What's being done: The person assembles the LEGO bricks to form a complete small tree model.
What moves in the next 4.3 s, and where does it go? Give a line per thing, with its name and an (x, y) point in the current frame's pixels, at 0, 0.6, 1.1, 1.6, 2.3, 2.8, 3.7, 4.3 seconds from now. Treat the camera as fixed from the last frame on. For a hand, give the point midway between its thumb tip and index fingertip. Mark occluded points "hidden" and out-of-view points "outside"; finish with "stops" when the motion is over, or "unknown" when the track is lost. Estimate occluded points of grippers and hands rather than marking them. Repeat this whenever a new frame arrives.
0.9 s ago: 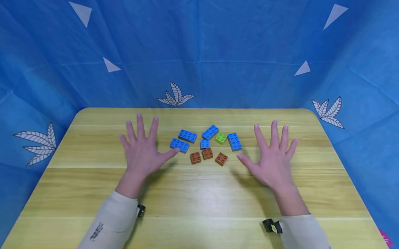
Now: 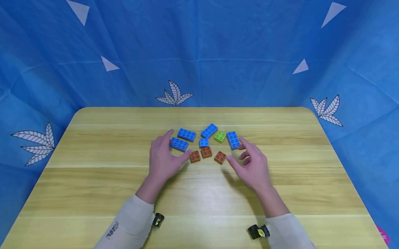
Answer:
brown square LEGO brick: (195, 157) (195, 157) (195, 157) (195, 157) (194, 155) (195, 155) (199, 155) (209, 154)
left hand: (184, 139) (196, 150) (198, 154) (198, 154) (196, 156) (197, 156) (203, 155) (211, 154)
right hand: (233, 147) (223, 152) (222, 155) (223, 158) (222, 159) (221, 159) stops

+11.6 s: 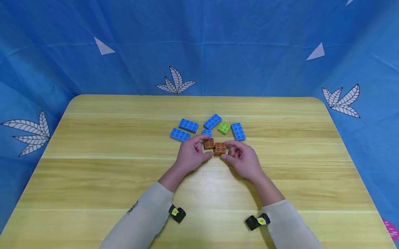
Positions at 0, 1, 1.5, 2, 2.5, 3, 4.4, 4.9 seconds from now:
brown square LEGO brick: (209, 144) (209, 144) (209, 144) (209, 144) (209, 144) (208, 146) (210, 143) (217, 144)

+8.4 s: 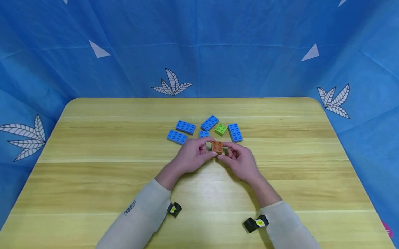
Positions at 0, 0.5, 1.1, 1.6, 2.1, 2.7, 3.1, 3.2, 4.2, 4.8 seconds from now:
left hand: (217, 146) (217, 147) (218, 148) (218, 148) (212, 146) (186, 136) (176, 137) (176, 137) (176, 140) (179, 139)

